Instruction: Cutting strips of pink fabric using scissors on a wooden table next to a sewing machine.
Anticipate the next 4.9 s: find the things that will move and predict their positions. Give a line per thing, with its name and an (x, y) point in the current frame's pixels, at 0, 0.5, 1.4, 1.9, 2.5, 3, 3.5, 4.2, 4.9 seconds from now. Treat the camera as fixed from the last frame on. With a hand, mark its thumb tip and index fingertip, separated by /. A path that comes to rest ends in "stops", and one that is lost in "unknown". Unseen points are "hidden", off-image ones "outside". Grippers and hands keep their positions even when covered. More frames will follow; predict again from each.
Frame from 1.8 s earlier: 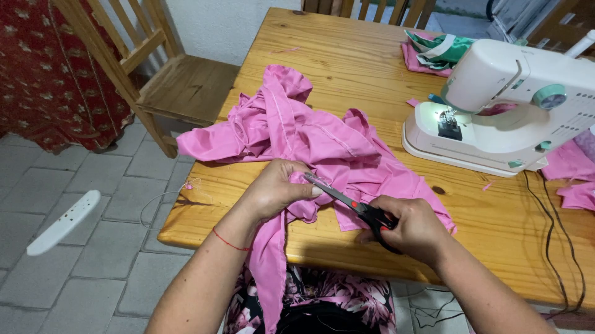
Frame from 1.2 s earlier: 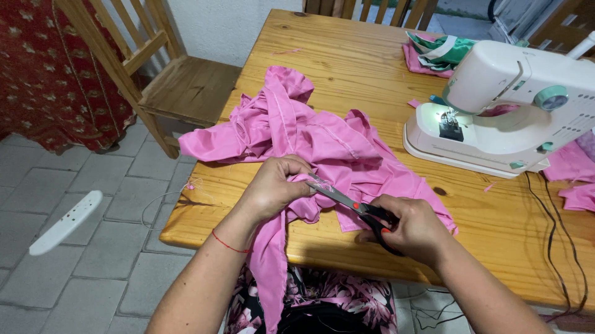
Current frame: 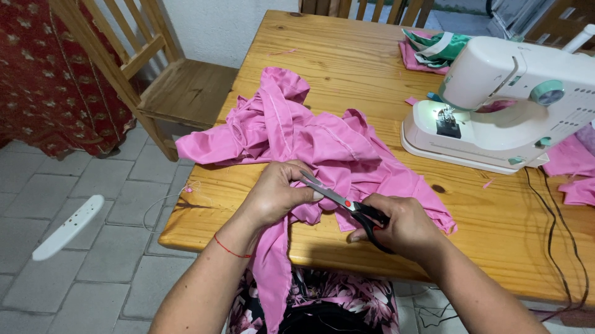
pink fabric garment: (311, 148) (305, 154) (306, 159) (305, 157) (308, 164) (308, 160) (327, 163) (313, 163) (320, 163)
black and red scissors: (350, 204) (425, 179) (469, 196) (465, 190) (465, 190) (465, 190) (465, 190) (465, 190) (451, 191)
left hand: (324, 201)/(324, 190) (297, 175)/(294, 174) (271, 172)/(268, 175) (254, 160)/(254, 160) (274, 130)/(278, 133) (370, 194)/(377, 180) (321, 165)/(327, 169) (344, 190)/(343, 190) (349, 192)/(344, 198)
right hand: (351, 237)/(362, 215) (407, 203)/(427, 194) (471, 222)/(475, 209) (384, 167)/(381, 154) (398, 183)/(398, 188) (391, 200)/(388, 198) (385, 199)/(384, 196) (384, 193)/(382, 196) (474, 221)/(483, 212)

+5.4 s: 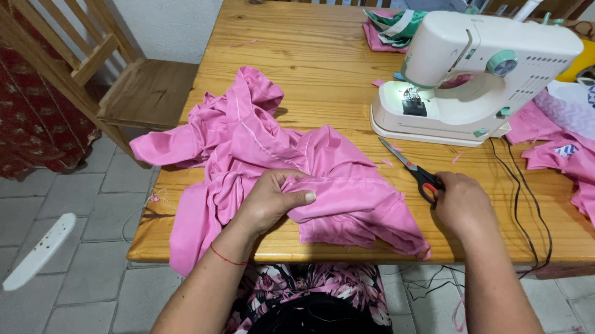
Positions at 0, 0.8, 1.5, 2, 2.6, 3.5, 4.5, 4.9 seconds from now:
black and red scissors: (414, 169) (441, 178) (415, 157) (448, 151) (389, 172) (359, 188) (360, 189) (351, 189)
left hand: (316, 197)/(318, 185) (316, 189)/(318, 181) (314, 190)/(316, 184) (318, 196)/(318, 187) (317, 192)/(318, 183) (321, 197)/(322, 187) (317, 194)/(313, 199) (321, 201)/(318, 194)
right hand: (441, 193)/(436, 183) (453, 211)/(469, 204) (369, 171)/(367, 165) (398, 178)/(398, 171) (399, 208)/(410, 183) (387, 217)/(395, 188) (382, 215)/(398, 196) (376, 211)/(386, 191)

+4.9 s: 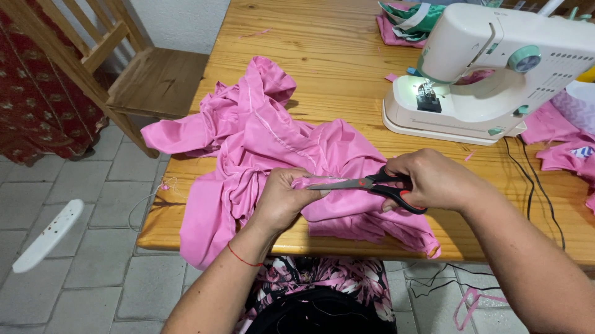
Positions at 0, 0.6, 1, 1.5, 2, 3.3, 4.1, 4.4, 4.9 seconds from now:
left hand: (331, 196)/(328, 188) (323, 192)/(323, 184) (325, 190)/(325, 183) (321, 187)/(319, 183) (321, 191)/(322, 184) (322, 192)/(321, 191) (320, 193)/(319, 187) (321, 194)/(320, 186) (324, 198)/(322, 190)
right hand: (387, 207)/(398, 188) (396, 208)/(407, 190) (388, 211)/(402, 188) (383, 213)/(394, 184) (392, 206)/(404, 190) (390, 215)/(411, 198) (383, 210)/(398, 190) (390, 210)/(402, 192) (377, 207)/(388, 188)

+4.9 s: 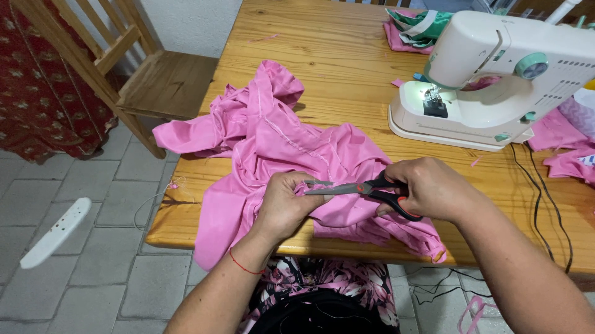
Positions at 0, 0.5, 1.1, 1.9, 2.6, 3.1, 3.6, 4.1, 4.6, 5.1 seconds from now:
black and red scissors: (363, 188) (372, 190) (366, 190) (375, 191) (374, 190) (370, 189) (370, 189) (363, 190) stops
left hand: (331, 200)/(329, 191) (322, 193)/(322, 187) (326, 199)/(326, 191) (283, 184)/(292, 183) (317, 192)/(320, 186) (319, 193)/(321, 189) (318, 189)/(321, 185) (325, 192)/(327, 187) (326, 197)/(330, 188) (327, 198)/(331, 190)
right hand: (383, 210)/(394, 191) (397, 209)/(403, 194) (392, 208)/(395, 193) (404, 209)/(406, 195) (402, 209)/(407, 198) (386, 214)/(404, 195) (395, 210)/(404, 197) (381, 212)/(397, 194) (379, 217)/(397, 195) (383, 214)/(399, 197)

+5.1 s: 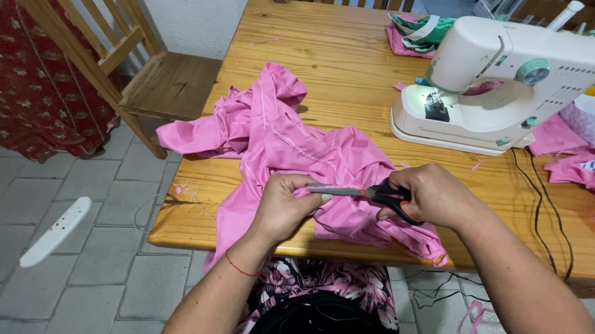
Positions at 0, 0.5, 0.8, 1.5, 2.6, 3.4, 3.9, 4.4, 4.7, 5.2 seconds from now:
black and red scissors: (366, 193) (379, 192) (378, 192) (373, 194) (366, 193) (366, 193) (367, 194) (360, 192) stops
left hand: (329, 199)/(333, 191) (275, 197)/(274, 197) (294, 194)/(292, 181) (318, 195)/(317, 191) (316, 193)/(315, 189) (316, 197)/(316, 190) (313, 198)/(315, 190) (322, 200)/(322, 191) (315, 202)/(316, 194) (320, 194)/(319, 187)

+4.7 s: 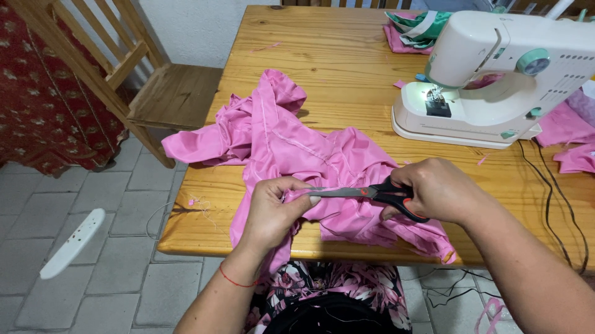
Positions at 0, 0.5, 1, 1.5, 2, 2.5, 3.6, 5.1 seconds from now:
black and red scissors: (366, 193) (363, 193) (364, 193) (359, 193) (365, 191) (366, 191) (365, 193) (354, 196)
left hand: (317, 205)/(317, 197) (321, 197)/(320, 190) (320, 201)/(320, 192) (325, 202)/(324, 193) (294, 234)/(278, 213) (259, 197)/(269, 185) (310, 201)/(310, 196) (317, 208)/(317, 200)
right hand: (391, 212)/(407, 196) (380, 215)/(397, 196) (384, 216)/(400, 196) (380, 216)/(396, 198) (379, 219)/(401, 199) (380, 220)/(403, 200) (387, 215)/(399, 199) (374, 218)/(389, 200)

